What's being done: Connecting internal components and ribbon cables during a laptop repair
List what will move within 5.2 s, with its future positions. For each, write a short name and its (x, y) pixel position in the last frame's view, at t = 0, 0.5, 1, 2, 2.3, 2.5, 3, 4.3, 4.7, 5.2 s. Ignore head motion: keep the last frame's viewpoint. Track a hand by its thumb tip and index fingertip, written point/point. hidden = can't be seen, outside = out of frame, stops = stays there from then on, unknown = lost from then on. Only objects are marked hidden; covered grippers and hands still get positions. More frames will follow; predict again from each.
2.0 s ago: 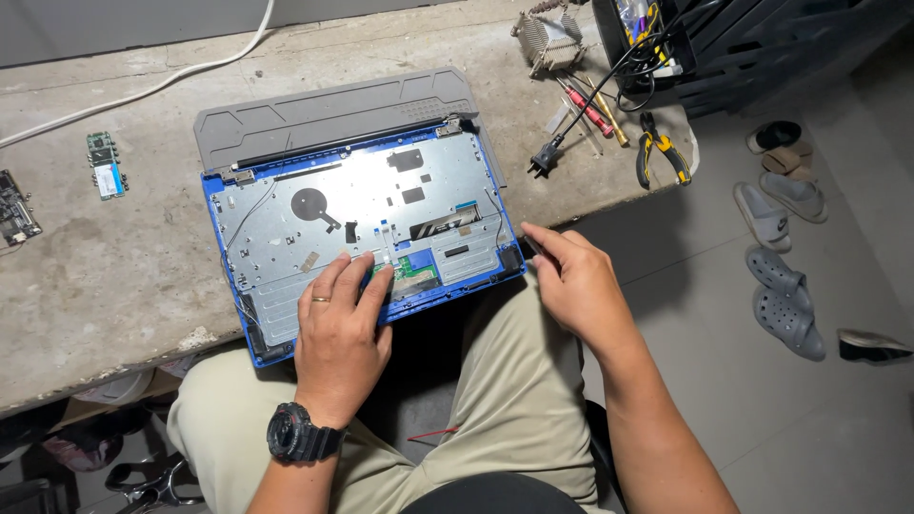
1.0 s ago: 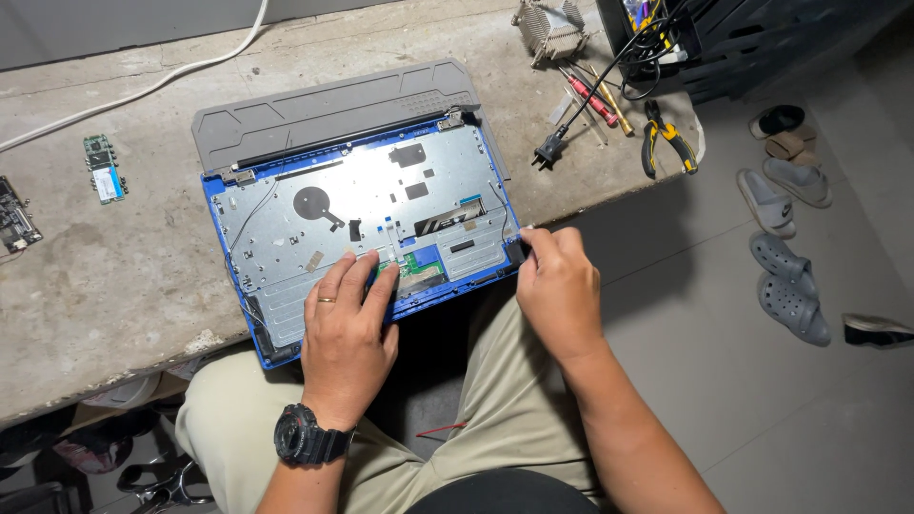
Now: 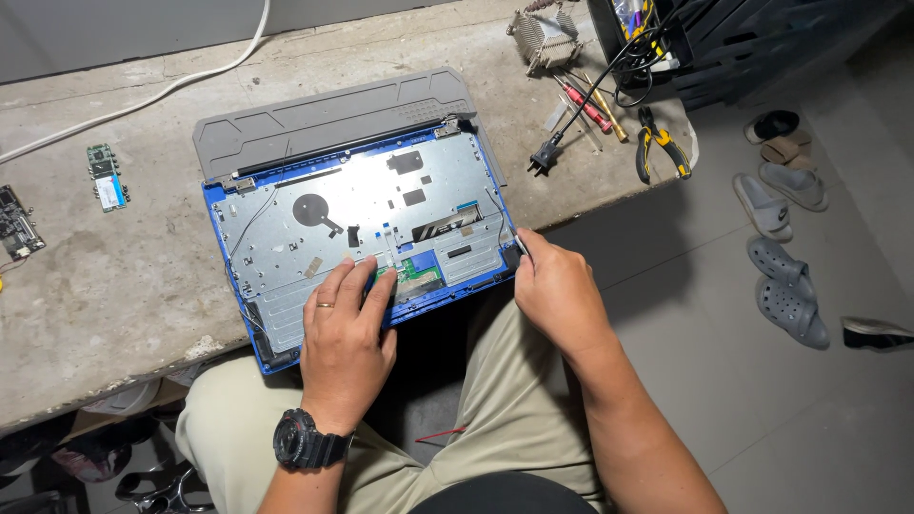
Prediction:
opened blue laptop chassis: (364, 240) (363, 241) (364, 241) (365, 240) (367, 240) (368, 240) (369, 241) (358, 256) (344, 259) (345, 251)
silver craft knife: (524, 247) (523, 247) (522, 248) (525, 245) (527, 230) (530, 210) (516, 191) (485, 152) stops
left hand: (376, 326)/(390, 275) (375, 327)/(390, 275) (377, 325)/(390, 274) (378, 327)/(390, 274) (375, 326)/(390, 273) (376, 324)/(390, 273) (377, 316)/(389, 270) (346, 337)/(368, 289) (336, 353)/(354, 295) (418, 185)/(440, 168)
right hand: (528, 262)/(516, 232) (529, 264)/(521, 231) (528, 267)/(520, 233) (531, 259)/(521, 228) (532, 245)/(523, 214) (535, 224)/(528, 202) (531, 202)/(516, 190) (482, 157)/(461, 153) (485, 161)/(480, 174) (491, 168)/(467, 163)

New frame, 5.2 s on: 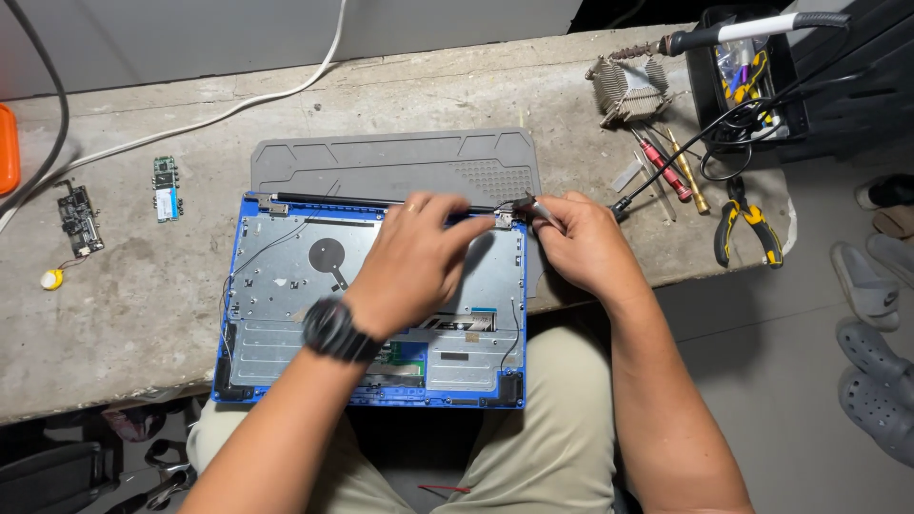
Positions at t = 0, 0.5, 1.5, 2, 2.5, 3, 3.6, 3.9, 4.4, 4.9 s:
silver craft knife: (544, 214) (551, 239) (540, 232) stops
left hand: (463, 242)/(489, 226) (481, 219)/(506, 210) (485, 222)/(504, 211) stops
right hand: (547, 225)/(522, 217) (561, 248)/(540, 229) (553, 237)/(539, 239) (552, 240)/(544, 242) (548, 236)/(536, 241) (545, 237)/(538, 240) (545, 238)/(536, 237) (548, 241)/(538, 238) (546, 232)/(537, 227) (551, 232)/(541, 231)

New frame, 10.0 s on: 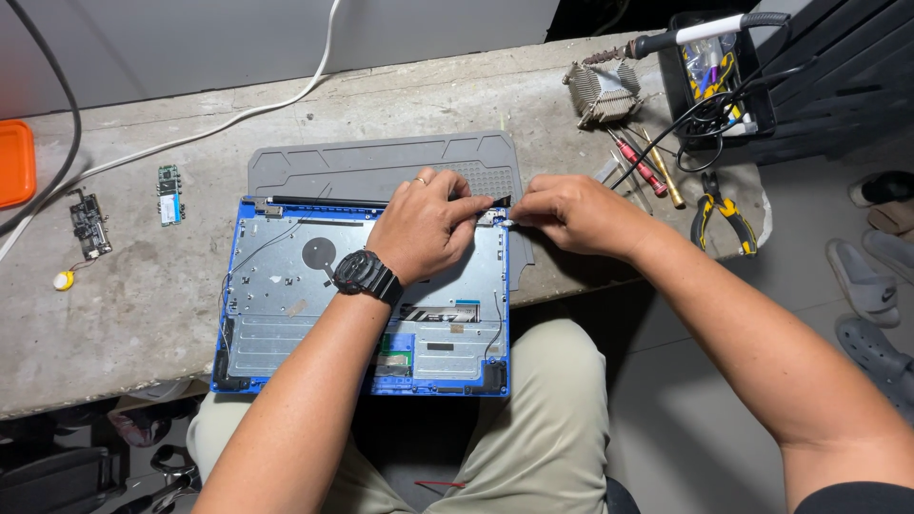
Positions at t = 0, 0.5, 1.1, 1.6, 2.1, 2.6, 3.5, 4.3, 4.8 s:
silver craft knife: (511, 223) (513, 223) (512, 223) (523, 210) (517, 228) (516, 235) (536, 275) (413, 222) (378, 221)
left hand: (471, 219)/(487, 208) (470, 218)/(486, 209) (470, 220)/(488, 208) (470, 219)/(488, 209) (471, 219)/(488, 207) (470, 216)/(485, 207) (438, 200)/(451, 163) (246, 291)/(231, 255) (256, 290)/(240, 258)
right hand: (531, 221)/(521, 225) (533, 222)/(526, 225) (529, 220)/(520, 224) (532, 212)/(526, 207) (528, 231)/(529, 230) (523, 238)/(525, 238) (541, 280)/(535, 269) (430, 234)/(407, 221) (396, 227)/(380, 219)

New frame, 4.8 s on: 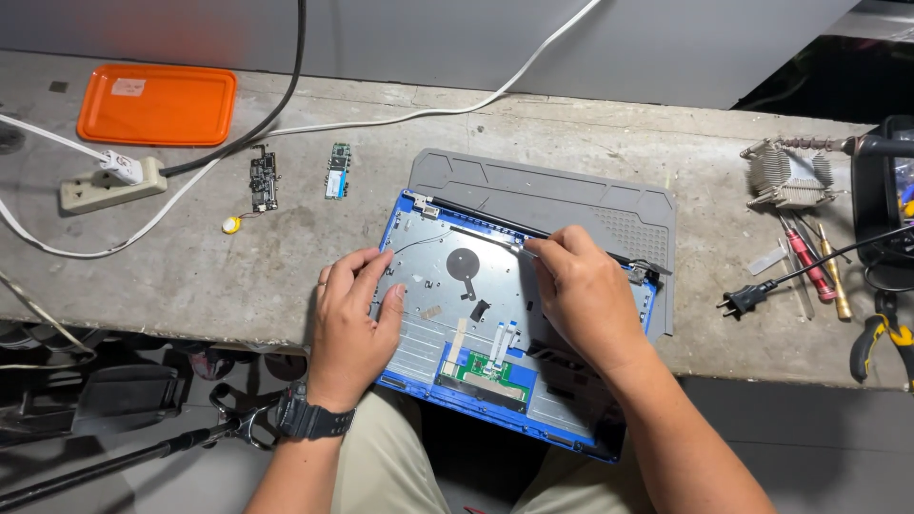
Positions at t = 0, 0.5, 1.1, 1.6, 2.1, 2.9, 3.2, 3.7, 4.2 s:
right hand: (542, 263)/(530, 251) (547, 252)/(533, 251) (548, 250)/(550, 255) (549, 246)/(533, 244) (545, 241)/(544, 253) (536, 252)/(531, 256) (528, 246)/(530, 256) (548, 255)/(535, 254) (547, 249)/(536, 253)

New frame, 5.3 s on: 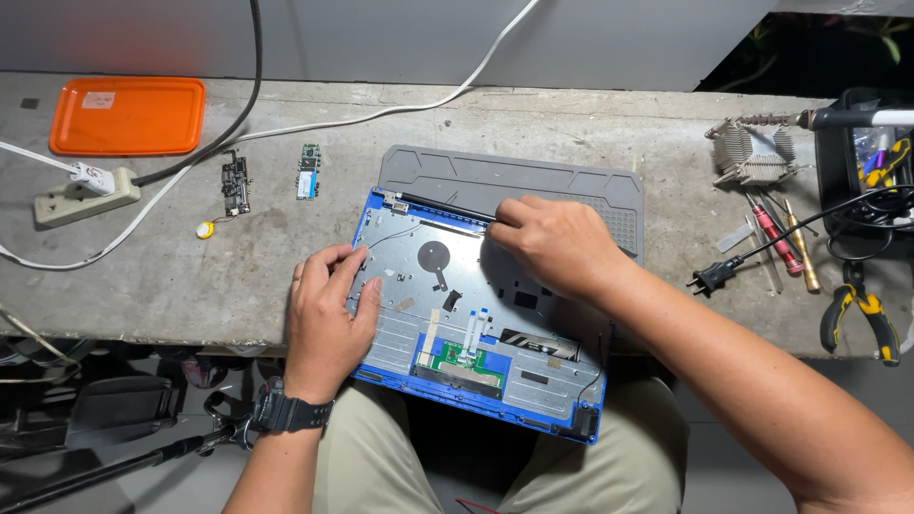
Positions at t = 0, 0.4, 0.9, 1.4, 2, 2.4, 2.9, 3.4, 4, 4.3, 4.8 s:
silver craft knife: (490, 231) (493, 228) (490, 233) (465, 223) (424, 213) (400, 208) (393, 209) (416, 207) (561, 292) (582, 296) (518, 292)
left hand: (376, 279)/(365, 252) (374, 280)/(365, 251) (376, 280)/(365, 250) (374, 280)/(365, 252) (371, 279)/(363, 250) (370, 280)/(362, 249) (366, 283)/(359, 250) (366, 282)/(359, 251) (326, 269)/(322, 240) (318, 271)/(319, 240) (318, 272)/(319, 240)
right hand: (508, 228)/(509, 242) (515, 226)/(513, 240) (510, 233)/(504, 245) (484, 222)/(479, 225) (444, 211)/(437, 214) (424, 211)/(416, 216) (411, 213)/(418, 223) (428, 206)/(422, 202) (574, 304)/(563, 289) (599, 312)/(589, 294) (534, 302)/(523, 289)

